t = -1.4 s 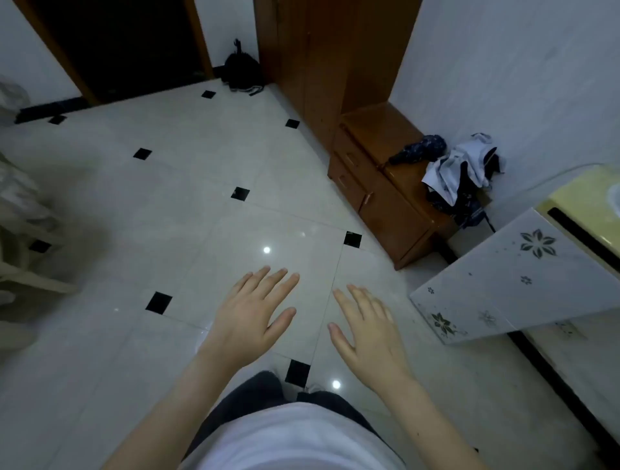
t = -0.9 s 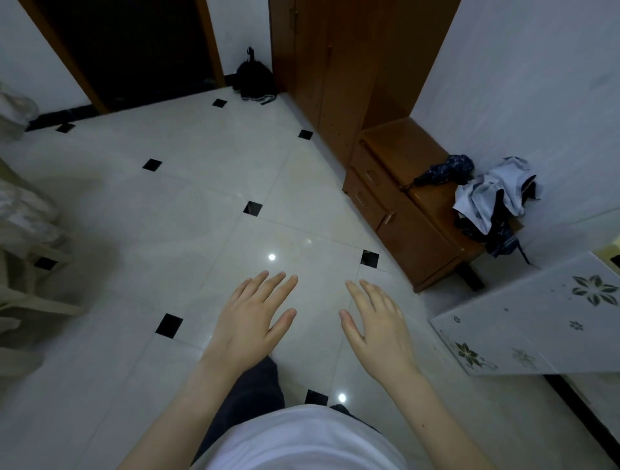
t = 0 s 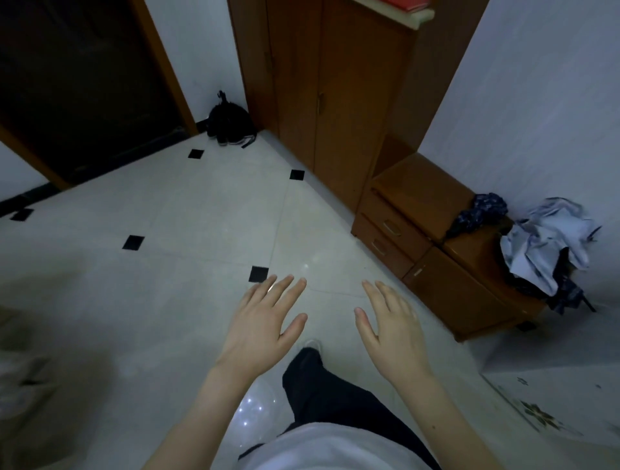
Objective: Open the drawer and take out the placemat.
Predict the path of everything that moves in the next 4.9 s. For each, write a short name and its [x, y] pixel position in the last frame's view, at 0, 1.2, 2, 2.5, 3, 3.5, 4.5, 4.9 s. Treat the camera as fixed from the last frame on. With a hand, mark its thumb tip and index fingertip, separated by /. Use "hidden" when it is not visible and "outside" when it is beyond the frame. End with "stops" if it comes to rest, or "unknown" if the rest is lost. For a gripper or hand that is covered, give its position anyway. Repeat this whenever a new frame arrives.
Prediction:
left hand: [301, 313]/[301, 280] [369, 134]/[382, 133] [370, 206]/[380, 201] [361, 234]/[371, 230] [354, 226]/[364, 222] [355, 226]/[365, 221] [360, 234]/[364, 228] [359, 238]/[357, 234]
right hand: [360, 311]/[366, 284] [397, 166]/[415, 163] [387, 223]/[398, 218] [370, 245]/[374, 238] [369, 256]/[374, 248] [369, 260]/[373, 252] [377, 246]/[382, 247] [371, 250]/[375, 251]

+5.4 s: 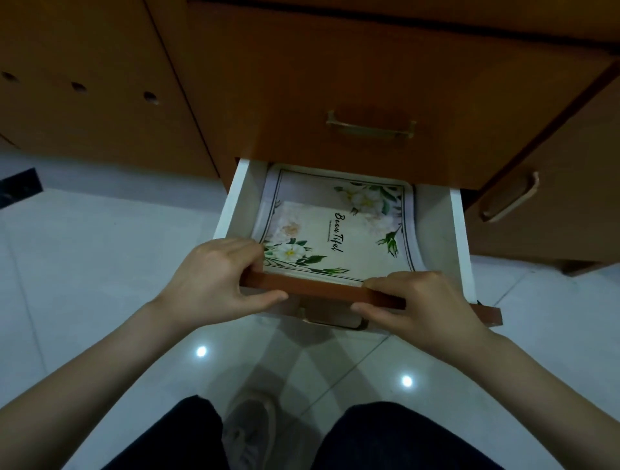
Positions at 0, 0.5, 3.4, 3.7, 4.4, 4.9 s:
wooden drawer with white interior: [337, 271] [331, 303] [339, 244] stops
white rose-print placemat stack: [334, 233] [334, 233] [326, 253] [326, 250] [341, 216] [334, 248]
left hand: [284, 291]/[251, 274] [275, 337]/[238, 315] [318, 300]/[307, 292] [323, 292]/[304, 291] [251, 215]/[247, 216] [243, 302]/[247, 286]
right hand: [356, 303]/[360, 299] [371, 333]/[361, 329] [334, 295]/[331, 297] [332, 303]/[329, 301] [359, 288]/[335, 247] [345, 324]/[335, 309]

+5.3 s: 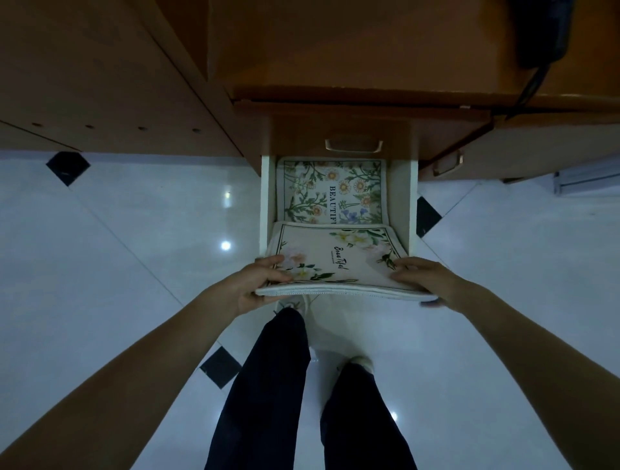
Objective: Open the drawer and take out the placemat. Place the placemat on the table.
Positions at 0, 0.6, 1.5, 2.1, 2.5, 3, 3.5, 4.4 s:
white rose-print placemat stack: [338, 257] [354, 279] hidden hidden hidden hidden hidden hidden
left hand: [292, 278]/[289, 258] [293, 306]/[289, 254] unknown
right hand: [388, 277]/[390, 266] [412, 313]/[419, 272] unknown

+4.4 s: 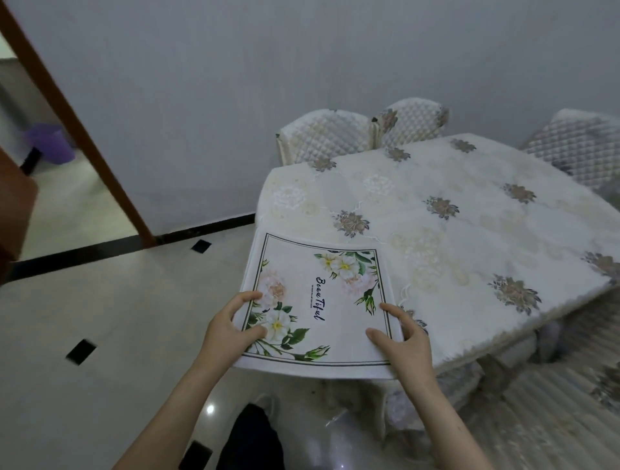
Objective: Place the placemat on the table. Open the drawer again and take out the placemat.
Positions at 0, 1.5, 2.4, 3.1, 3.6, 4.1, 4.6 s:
white rose-print placemat stack: [318, 300] [327, 261] [326, 260] [341, 299] hidden hidden hidden
left hand: [265, 331]/[265, 297] [304, 263]/[319, 249] [323, 267]/[336, 260] outside outside unknown
right hand: [369, 331]/[377, 305] [338, 302]/[360, 292] [348, 317]/[369, 311] outside unknown

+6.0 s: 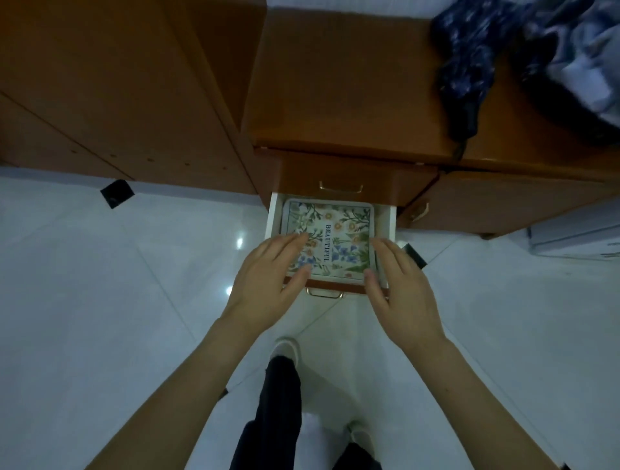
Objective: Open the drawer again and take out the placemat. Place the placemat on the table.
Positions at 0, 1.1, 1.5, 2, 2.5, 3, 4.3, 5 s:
colorful wildflower-print placemat stack: [328, 242] [326, 239] [327, 238] [326, 236] [326, 228] [328, 228] [323, 237] hidden
left hand: [307, 263]/[306, 234] [311, 263]/[311, 247] [313, 275]/[313, 256] [315, 261]/[317, 260] [301, 234]/[305, 242] [299, 240]/[298, 230] [255, 267]/[255, 217] unknown
right hand: [368, 269]/[374, 239] [331, 276]/[329, 258] [329, 272]/[332, 266] [329, 277]/[329, 264] [344, 262]/[327, 243] [347, 257]/[331, 240] [372, 270]/[373, 237] unknown

